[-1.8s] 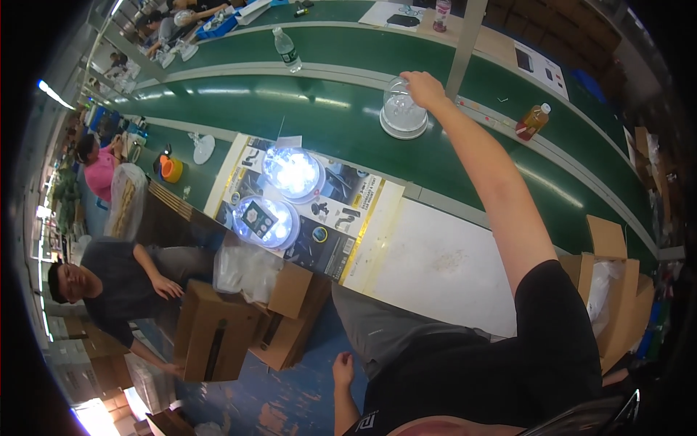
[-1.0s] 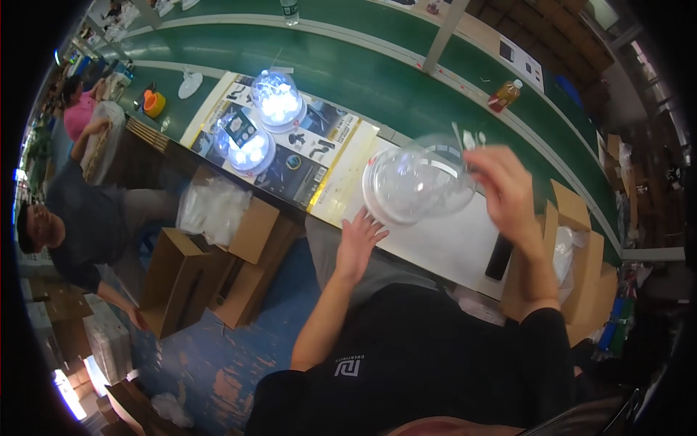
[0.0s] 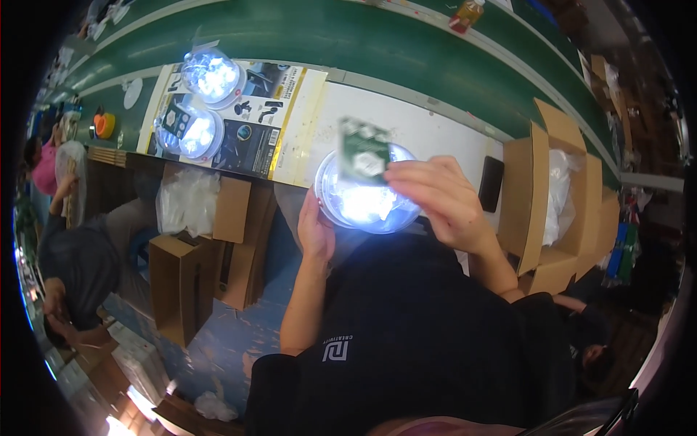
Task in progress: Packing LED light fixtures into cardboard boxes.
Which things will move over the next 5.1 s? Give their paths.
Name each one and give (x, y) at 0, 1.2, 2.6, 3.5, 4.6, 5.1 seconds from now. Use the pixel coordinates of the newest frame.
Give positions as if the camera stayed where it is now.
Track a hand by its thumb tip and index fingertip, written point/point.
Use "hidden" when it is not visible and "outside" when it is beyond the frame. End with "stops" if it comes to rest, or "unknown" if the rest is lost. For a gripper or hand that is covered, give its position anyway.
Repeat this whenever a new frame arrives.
clear dome LED lamp with green tag: (368, 190) (447, 194) (358, 175) (276, 86) (260, 81) (256, 79)
left hand: (310, 194)/(322, 177) (491, 274)/(509, 246) (310, 187)/(336, 172) (276, 214)/(287, 204) (276, 247)/(287, 239) (273, 248)/(282, 242)
right hand: (417, 195)/(396, 185) (465, 163)/(462, 140) (386, 174)/(375, 152) (271, 72)/(265, 63) (276, 43)/(278, 35) (297, 83)/(297, 83)

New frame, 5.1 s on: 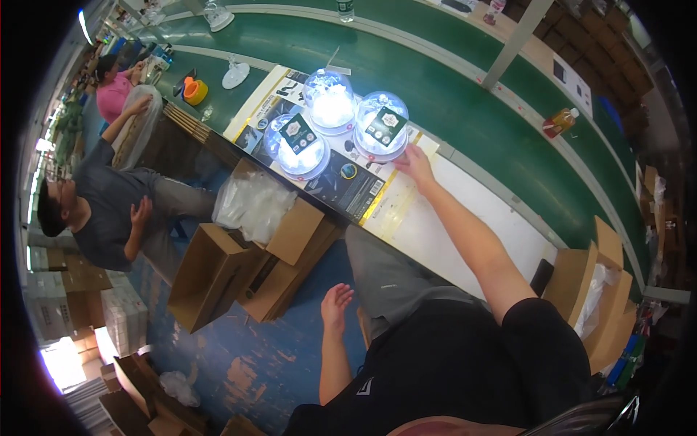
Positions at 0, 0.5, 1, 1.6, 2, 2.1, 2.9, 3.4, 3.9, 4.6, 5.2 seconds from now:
clear dome LED lamp with green tag: (381, 128) (365, 111) stops
left hand: (334, 286)/(344, 283) (338, 286)/(344, 283) (359, 297)/(359, 296) (335, 208)/(329, 210) (343, 188)/(330, 205) (341, 190)/(329, 206) (341, 191)/(326, 207) (330, 211)/(323, 215) (475, 414)/(486, 413) (533, 326)/(527, 336) (545, 337)/(564, 340)
right hand: (409, 144)/(406, 142) (394, 186)/(393, 173) (478, 248)/(489, 233) stops

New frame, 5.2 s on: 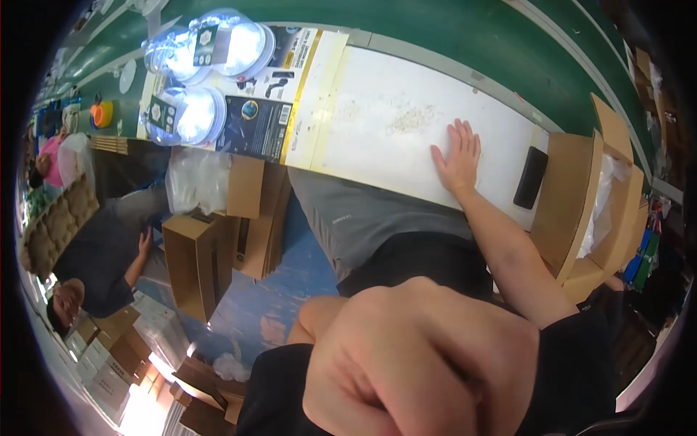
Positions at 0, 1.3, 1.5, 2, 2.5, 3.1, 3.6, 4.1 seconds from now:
left hand: outside (437, 295)/(457, 275) (350, 181)/(342, 171) (360, 207)/(365, 197) (353, 201)/(359, 194) (353, 200)/(359, 194) (354, 200)/(359, 195) (351, 175)/(354, 172)

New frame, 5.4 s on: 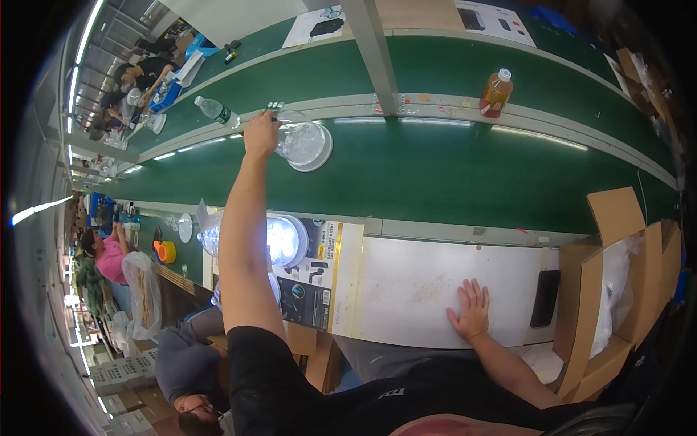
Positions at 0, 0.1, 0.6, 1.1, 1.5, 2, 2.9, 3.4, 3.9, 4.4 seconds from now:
clear dome LED lamp with green tag: (302, 142) (304, 143) (382, 357) (421, 417) (390, 400) (385, 401) (395, 424) (391, 430) (375, 406) (362, 390)
left hand: (281, 121)/(274, 117) (283, 124)/(277, 119) (329, 198)/(309, 191) (375, 326)/(359, 325) (308, 347)/(310, 348) (307, 362)/(313, 357) (407, 435)/(397, 432) (419, 434)/(399, 435) (337, 407)/(328, 405) (343, 366)/(338, 354)
right hand: (450, 310)/(462, 289) (449, 310)/(460, 288) (447, 310)/(461, 286) (402, 372)/(399, 340) (401, 366)/(409, 338) (410, 358)/(412, 336) (431, 355)/(419, 332) (437, 358)/(426, 332) (426, 364)/(418, 344) (399, 414)/(377, 415)

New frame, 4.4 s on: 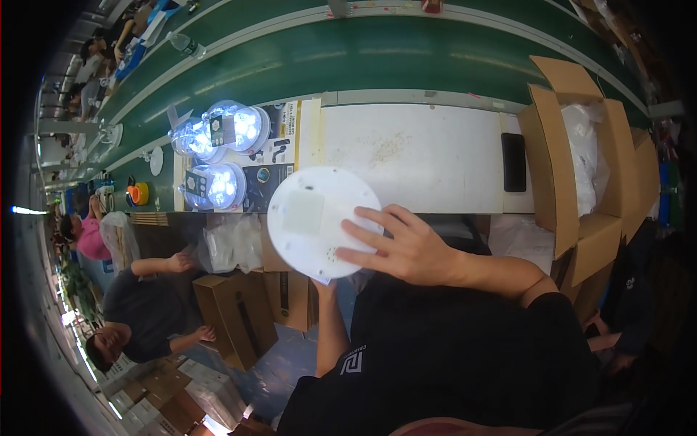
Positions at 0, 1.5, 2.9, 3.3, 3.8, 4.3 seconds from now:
clear dome LED lamp with green tag: (325, 222) (399, 163) (465, 24) (475, 3) (476, 10) (472, 5)
left hand: (314, 248)/(307, 235) (399, 152)/(379, 161) (333, 238)/(341, 245) (333, 242)/(342, 249) (338, 245)/(346, 251) (343, 247)/(346, 255)
right hand: (372, 251)/(345, 246) (429, 185)/(426, 182) (476, 7)/(482, 2) outside outside (466, 59)/(462, 40)

